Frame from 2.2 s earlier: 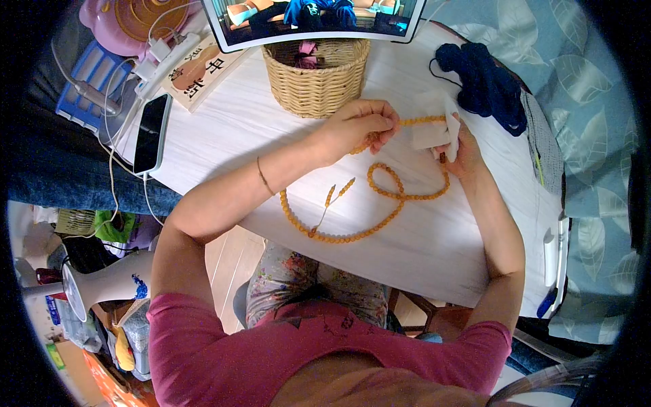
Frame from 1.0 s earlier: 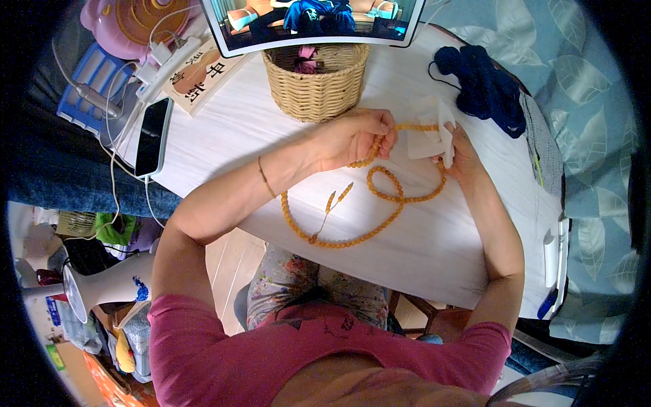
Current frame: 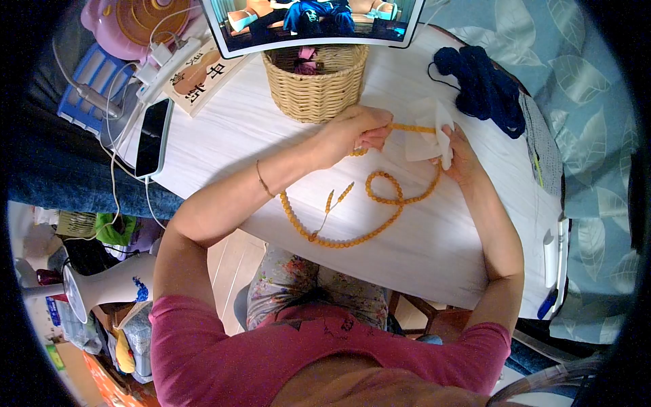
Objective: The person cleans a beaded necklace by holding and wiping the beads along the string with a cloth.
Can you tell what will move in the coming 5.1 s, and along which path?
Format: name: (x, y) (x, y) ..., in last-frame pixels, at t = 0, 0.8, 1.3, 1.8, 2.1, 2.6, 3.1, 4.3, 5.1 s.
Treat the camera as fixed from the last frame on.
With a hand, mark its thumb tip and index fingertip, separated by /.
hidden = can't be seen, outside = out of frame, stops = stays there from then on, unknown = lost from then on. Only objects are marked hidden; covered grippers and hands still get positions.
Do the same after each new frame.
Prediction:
left hand: (383, 122)/(383, 135) (383, 113)/(371, 130) (380, 122)/(375, 131) (384, 121)/(381, 131) (381, 115)/(378, 131) (383, 118)/(374, 128) (384, 120)/(378, 133) (372, 115)/(367, 124) (375, 108)/(378, 120)

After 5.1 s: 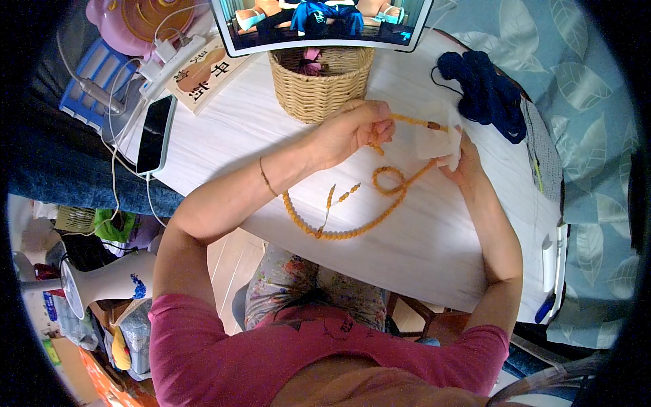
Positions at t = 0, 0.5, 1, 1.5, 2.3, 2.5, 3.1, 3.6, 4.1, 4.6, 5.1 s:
amber bead necklace: (377, 187) (382, 179) (381, 178) (383, 173) (397, 174) (396, 173) (396, 172) (375, 165) (373, 171) stops
left hand: (380, 111)/(383, 122) (385, 111)/(382, 125) (380, 109)/(370, 123) (385, 122)/(387, 129) (378, 111)/(373, 122) (385, 112)/(382, 125) (384, 109)/(382, 120) (378, 111)/(376, 120) (384, 121)/(394, 124) (391, 124)/(400, 129) (378, 97)/(377, 118)
right hand: (457, 126)/(438, 120) (458, 125)/(434, 119) (459, 129)/(438, 121) (461, 124)/(439, 117) (456, 128)/(435, 117) (464, 124)/(442, 114) (453, 121)/(433, 114) (447, 131)/(439, 126) (454, 131)/(439, 123) (456, 126)/(438, 119) (441, 137)/(436, 123)

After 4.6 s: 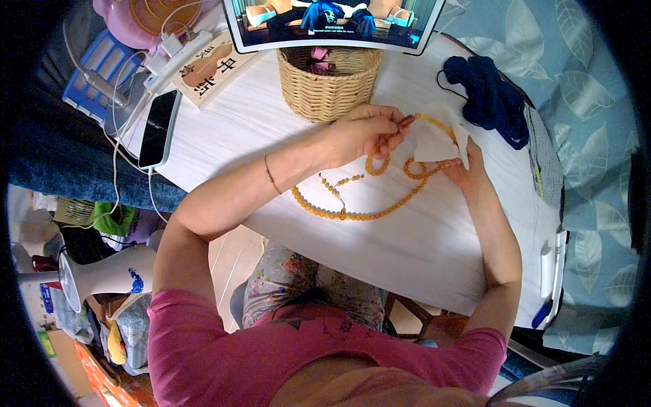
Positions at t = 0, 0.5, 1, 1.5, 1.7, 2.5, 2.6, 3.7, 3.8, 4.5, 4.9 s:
amber bead necklace: (376, 173) (378, 171) (378, 170) (376, 176) (377, 176) (376, 181) (375, 182) (372, 185) (373, 184) (375, 188) (378, 186)
white wiping cloth: (441, 139) (441, 141) (444, 156) (442, 133) (446, 131) (432, 142) (433, 143) (434, 142) (434, 143) (436, 142) (432, 148)
left hand: (398, 126)/(406, 131) (386, 99)/(384, 119) (382, 103)/(382, 117) (391, 111)/(387, 126) (397, 116)/(392, 129) (394, 121)/(393, 129) (395, 123)/(393, 130) (399, 125)/(403, 134) (400, 127)/(404, 136) (401, 132)/(400, 146) (404, 137)/(401, 144)
right hand: (461, 130)/(443, 122) (445, 140)/(440, 127) (460, 135)/(440, 123) (462, 130)/(437, 120) (462, 126)/(438, 117) (451, 136)/(440, 127) (452, 135)/(440, 126) (433, 159)/(438, 134) (438, 156)/(438, 132) (449, 135)/(437, 132) (444, 138)/(434, 138)

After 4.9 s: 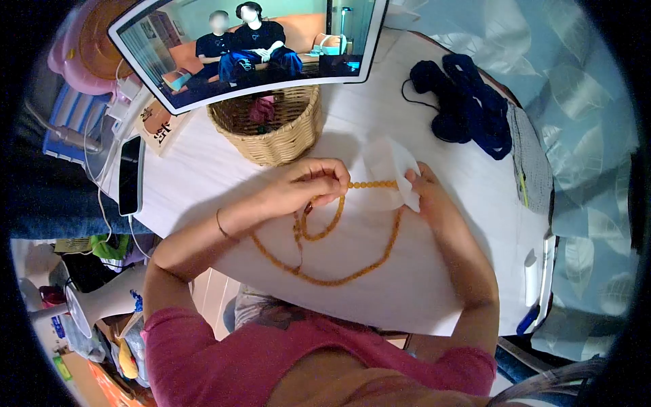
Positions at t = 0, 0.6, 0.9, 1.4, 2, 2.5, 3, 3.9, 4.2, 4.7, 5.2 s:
amber bead necklace: (325, 232) (325, 232) (323, 236) (323, 240) (330, 232) (333, 228) (334, 230) (335, 230) (334, 228) (336, 226) (338, 224)
white wiping cloth: (391, 178) (388, 179) (369, 184) (368, 203) (395, 206) (413, 180) (416, 183) (419, 183) (406, 187) stops
left hand: (344, 187)/(342, 194) (341, 192)/(347, 195) (340, 185)/(346, 194) (352, 205)/(359, 204) (320, 162)/(332, 179) (327, 161)/(333, 177) (330, 162)/(334, 179) (335, 178)/(340, 191) (334, 174)/(340, 184) (336, 174)/(340, 190) (339, 182)/(342, 192)
right hand: (401, 169)/(396, 163) (411, 159)/(391, 173) (377, 192)/(369, 195) (369, 222)/(362, 159) (396, 187)/(377, 184) (422, 149)/(397, 157) (425, 151)/(400, 157) (427, 151)/(403, 156) (420, 154)/(388, 160) (421, 154)/(387, 155) (426, 156)/(392, 158)

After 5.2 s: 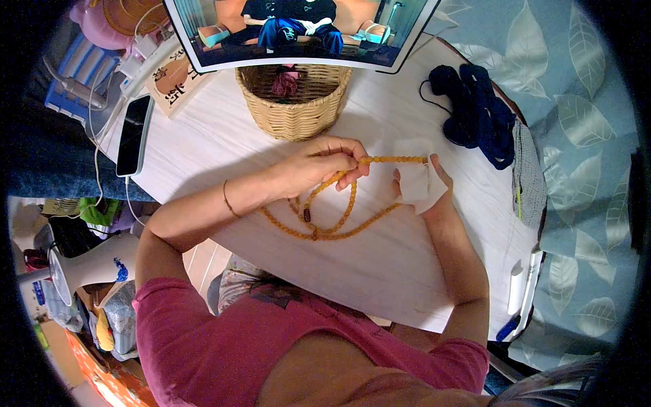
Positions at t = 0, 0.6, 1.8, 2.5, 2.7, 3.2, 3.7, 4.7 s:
amber bead necklace: (350, 206) (351, 204) (358, 211) (335, 222) (331, 220) (350, 213) (340, 224) (347, 220)
left hand: (361, 162)/(362, 173) (362, 162)/(360, 173) (348, 161)/(351, 167) (350, 153)/(346, 170) (356, 156)/(354, 166) (347, 158)/(347, 166) (354, 159)/(356, 176) (358, 170)/(361, 175)
right hand: (438, 153)/(406, 150) (433, 158)/(391, 152) (438, 153)/(417, 157) (435, 145)/(410, 142) (437, 154)/(413, 150) (424, 148)/(399, 143) (417, 160)/(403, 148) (431, 148)/(405, 148)

